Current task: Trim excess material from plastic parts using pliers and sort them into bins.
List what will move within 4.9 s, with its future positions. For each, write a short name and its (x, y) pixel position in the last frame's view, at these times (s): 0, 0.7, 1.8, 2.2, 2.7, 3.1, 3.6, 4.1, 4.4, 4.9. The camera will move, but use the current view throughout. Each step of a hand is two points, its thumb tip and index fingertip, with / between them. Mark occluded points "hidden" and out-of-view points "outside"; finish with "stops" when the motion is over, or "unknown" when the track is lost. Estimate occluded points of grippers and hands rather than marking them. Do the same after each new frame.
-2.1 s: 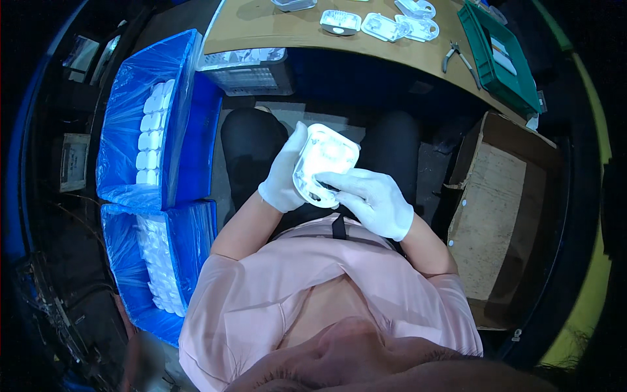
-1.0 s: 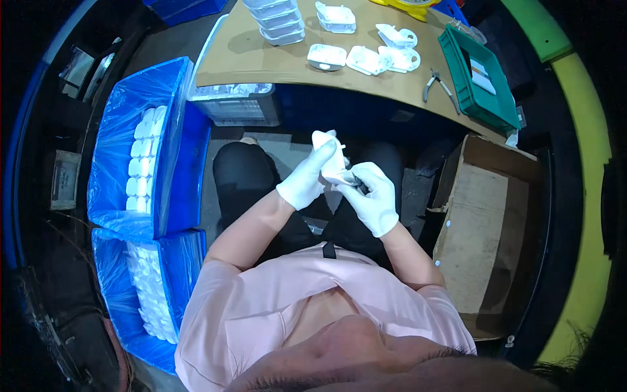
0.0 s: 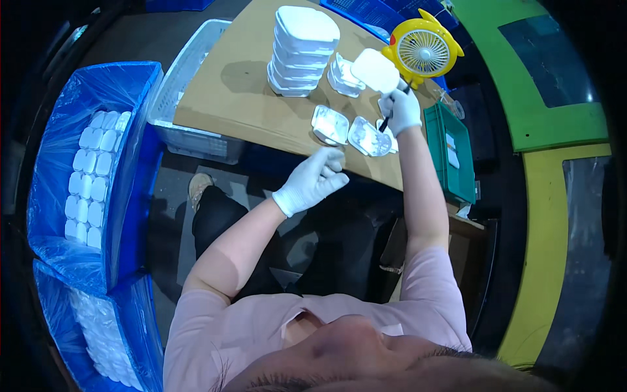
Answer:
white plastic part: (376, 72) (357, 65) (346, 64) (344, 65) (351, 68) stops
white plastic part: (330, 125) (330, 125) (330, 125) (330, 125) (328, 126) (312, 156) (322, 180) stops
black trimming knife: (390, 116) (384, 87) (357, 63) (354, 67) (346, 126) (337, 163) (328, 189) stops
left hand: (344, 182)/(337, 155) (351, 187)/(344, 167) (351, 183)/(345, 166) (352, 183)/(345, 167) (346, 177)/(337, 168) (329, 170)/(305, 130) (333, 215)/(328, 156) stops
right hand: (387, 91)/(388, 78) (373, 75)/(375, 72) (348, 85)/(350, 49) (345, 88)/(352, 52) (334, 137)/(341, 119) (319, 160)/(327, 159) (336, 200)/(331, 178) (332, 198)/(327, 177) stops

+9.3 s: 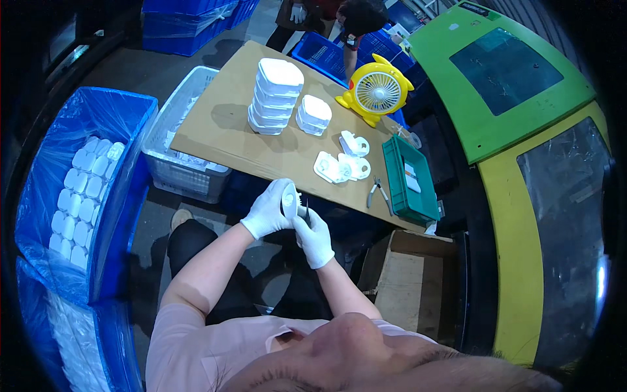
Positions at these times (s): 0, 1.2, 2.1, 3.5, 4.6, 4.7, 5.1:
white plastic part: (291, 201) (291, 201) (291, 200) (280, 185) (314, 103) stops
black trimming knife: (307, 210) (308, 211) (308, 209) (297, 155) (306, 165) stops
left hand: (300, 222)/(290, 183) (300, 222)/(290, 184) (300, 220)/(290, 182) (286, 189)/(274, 168) (297, 249)/(292, 228) (296, 252)/(290, 232) (293, 252)/(289, 232)
right hand: (293, 217)/(292, 208) (293, 216)/(293, 205) (294, 214)/(291, 207) (290, 177)/(293, 163) (324, 112)/(319, 104) (325, 116)/(318, 105) (329, 121)/(322, 110)

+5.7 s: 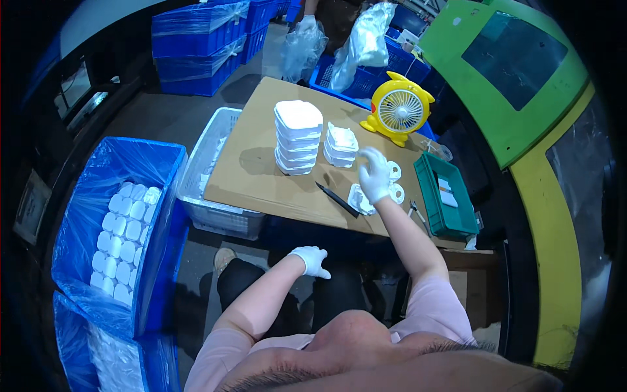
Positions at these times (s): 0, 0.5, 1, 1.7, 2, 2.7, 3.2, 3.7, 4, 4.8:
left hand: (328, 277)/(321, 258) (324, 259)/(313, 252) (299, 312)/(293, 315) (315, 270)/(317, 278) (319, 269)/(321, 279) (329, 272)/(330, 284) (324, 271)/(325, 280) (327, 267)/(331, 275) (331, 277)/(331, 290) (329, 266)/(331, 276)
right hand: (363, 166)/(360, 154) (359, 305)/(362, 295) (370, 311)/(381, 301) (373, 315)/(384, 305) unknown

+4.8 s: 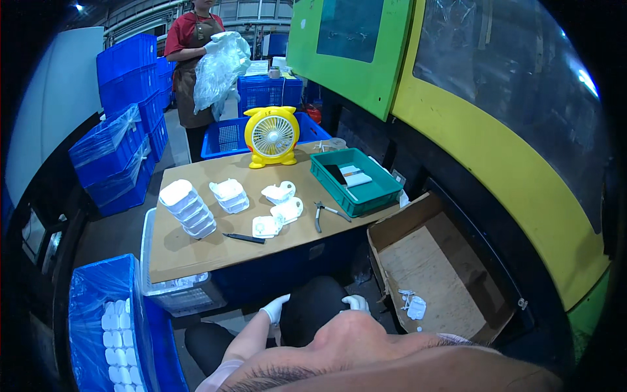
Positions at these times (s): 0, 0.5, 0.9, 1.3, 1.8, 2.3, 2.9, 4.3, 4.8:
white plastic part: (266, 226) (266, 226) (266, 226) (266, 226) (266, 226) (266, 226) (217, 226) (187, 267) (185, 269)
black trimming knife: (245, 238) (245, 238) (245, 238) (245, 238) (245, 238) (245, 238) (245, 238) (230, 271) (225, 279)
left hand: (291, 295)/(300, 302) (292, 304)/(298, 314) (290, 305)/(292, 311) (282, 306)/(283, 306) (269, 300)/(268, 302) (277, 321)/(266, 318) (272, 281)/(253, 252) (247, 288)/(225, 264) (254, 292)/(230, 265)
right hand: (341, 313)/(345, 300) (341, 312)/(344, 300) (345, 312)/(349, 301) (347, 310)/(351, 299) (364, 304)/(369, 296) (311, 260)/(306, 246) (269, 229)/(275, 227) (253, 279)/(246, 268) (249, 287)/(241, 277)

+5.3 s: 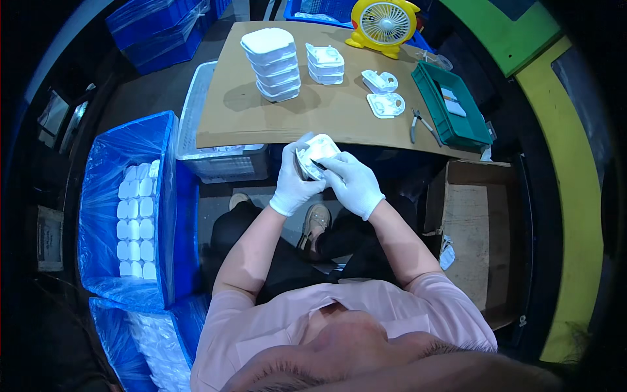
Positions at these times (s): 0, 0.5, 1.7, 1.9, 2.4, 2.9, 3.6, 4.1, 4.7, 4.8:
white plastic part: (316, 156) (314, 157) (306, 152) (309, 157) (307, 144) (328, 141) (344, 113) (332, 54) (329, 57) (328, 57)
black trimming knife: (319, 166) (319, 165) (357, 123) (355, 120) (329, 100) stops
left hand: (331, 181)/(308, 143) (330, 181)/(305, 146) (323, 166)/(293, 137) (317, 164)/(295, 134) (304, 145)/(291, 126) (313, 137)/(317, 128) (336, 145)/(317, 116) (332, 141)/(321, 125) stops
right hand: (327, 175)/(319, 162) (323, 174)/(312, 160) (356, 131)/(351, 126) (351, 129)/(360, 133) (324, 158)/(322, 138) (340, 134)/(342, 118) (327, 124)/(334, 86) (340, 64)/(324, 36) (341, 69)/(318, 42) (341, 70)/(318, 42)

